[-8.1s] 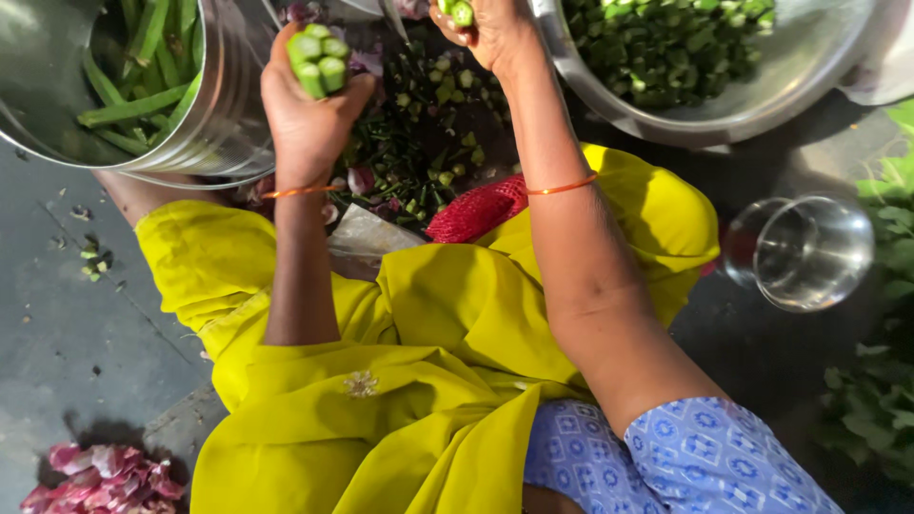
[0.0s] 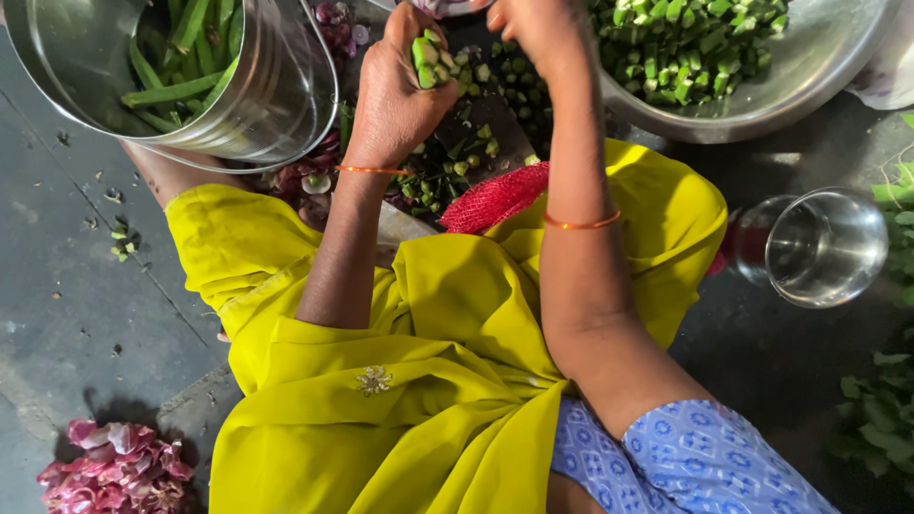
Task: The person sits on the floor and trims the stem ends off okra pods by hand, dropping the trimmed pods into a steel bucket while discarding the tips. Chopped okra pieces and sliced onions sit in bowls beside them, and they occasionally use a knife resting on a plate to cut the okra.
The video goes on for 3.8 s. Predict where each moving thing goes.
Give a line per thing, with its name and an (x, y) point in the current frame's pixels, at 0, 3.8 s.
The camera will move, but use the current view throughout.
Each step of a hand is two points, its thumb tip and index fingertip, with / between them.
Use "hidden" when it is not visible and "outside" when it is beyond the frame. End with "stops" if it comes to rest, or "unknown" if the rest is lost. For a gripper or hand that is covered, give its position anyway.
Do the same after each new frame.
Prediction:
left hand: (448, 76)/(430, 36) (445, 75)/(427, 66)

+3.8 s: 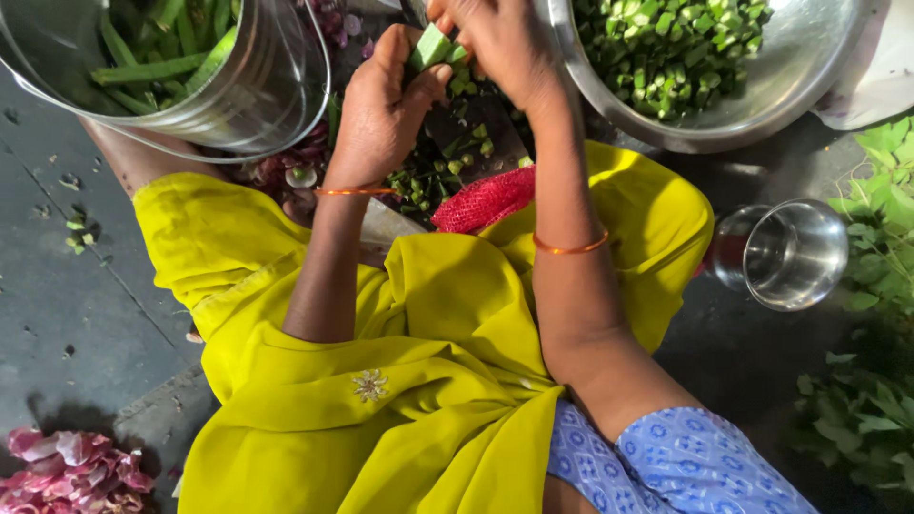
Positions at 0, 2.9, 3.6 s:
bunch of trimmed okra pods: (433, 50) (414, 24) outside
left hand: (448, 71)/(429, 61) (427, 34)/(422, 7) outside
right hand: (463, 2)/(453, 26) outside outside

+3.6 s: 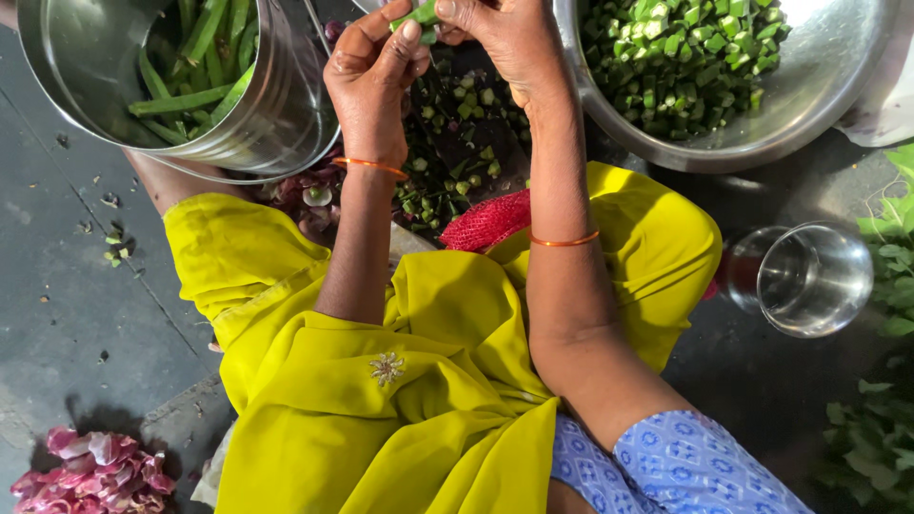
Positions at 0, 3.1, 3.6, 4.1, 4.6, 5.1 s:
bunch of whole okra pods: hidden (81, 71) (96, 34) (71, 28) (63, 60) (58, 48)
left hand: (406, 29)/(402, 7) (113, 36)/(91, 35) (141, 22)/(100, 12) outside (97, 15)/(53, 12) (100, 25)/(67, 5)

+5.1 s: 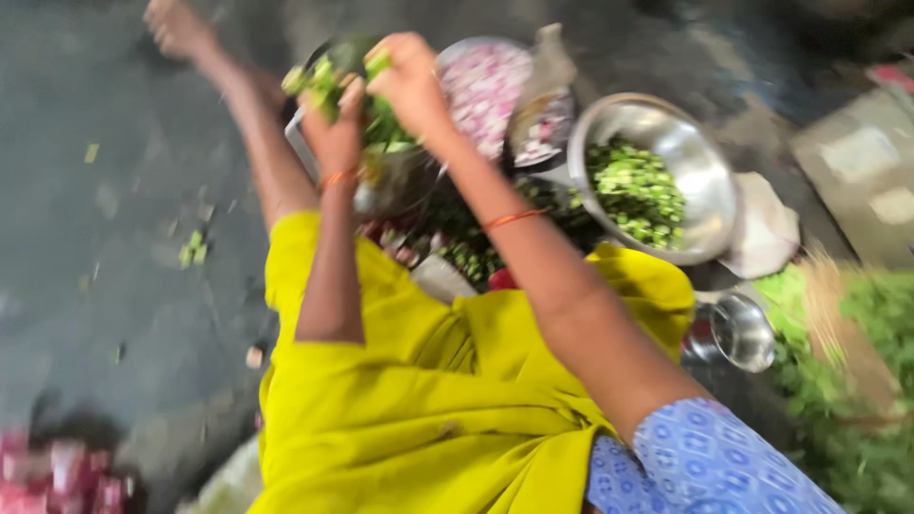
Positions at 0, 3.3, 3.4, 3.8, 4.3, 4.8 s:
bunch of whole okra pods: (323, 83) (479, 151) (475, 178) (494, 97) (486, 96) (428, 78)
right hand: (372, 71)/(366, 50) (471, 162)/(469, 151) (472, 180)/(467, 163) (464, 101)/(467, 82) (458, 90)/(461, 74) (411, 54)/(416, 42)

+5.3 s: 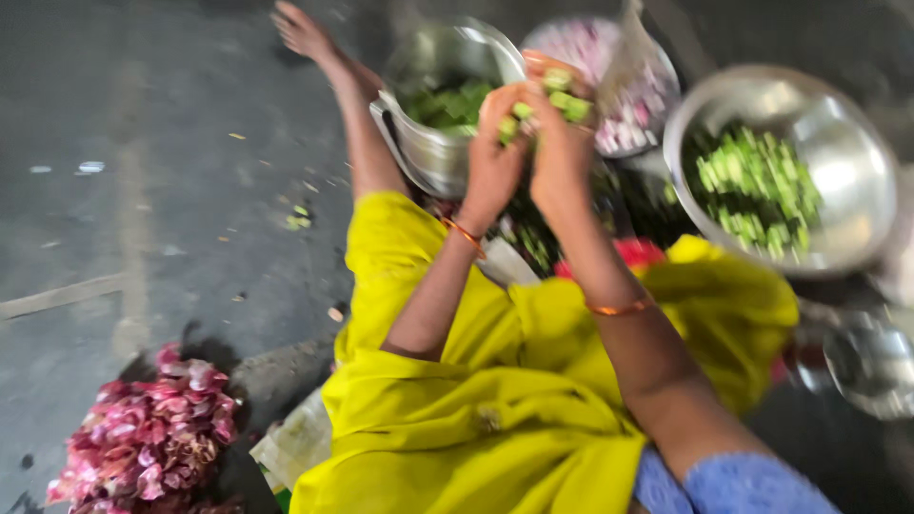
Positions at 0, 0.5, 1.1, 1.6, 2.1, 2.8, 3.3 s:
bunch of whole okra pods: (548, 106) (556, 167) (551, 174) (549, 185) (538, 182) (559, 197) (574, 169)
left hand: (530, 120)/(523, 86) (549, 182)/(540, 148) (553, 170)/(553, 147) (550, 157)/(561, 147) (549, 164)/(552, 145) (580, 217)/(570, 182) (581, 188)/(568, 166)
right hand: (531, 84)/(542, 67) (557, 152)/(555, 131) (549, 145)/(544, 132) (550, 139)/(539, 120) (548, 135)/(519, 124) (536, 177)/(524, 157) (557, 168)/(560, 147)

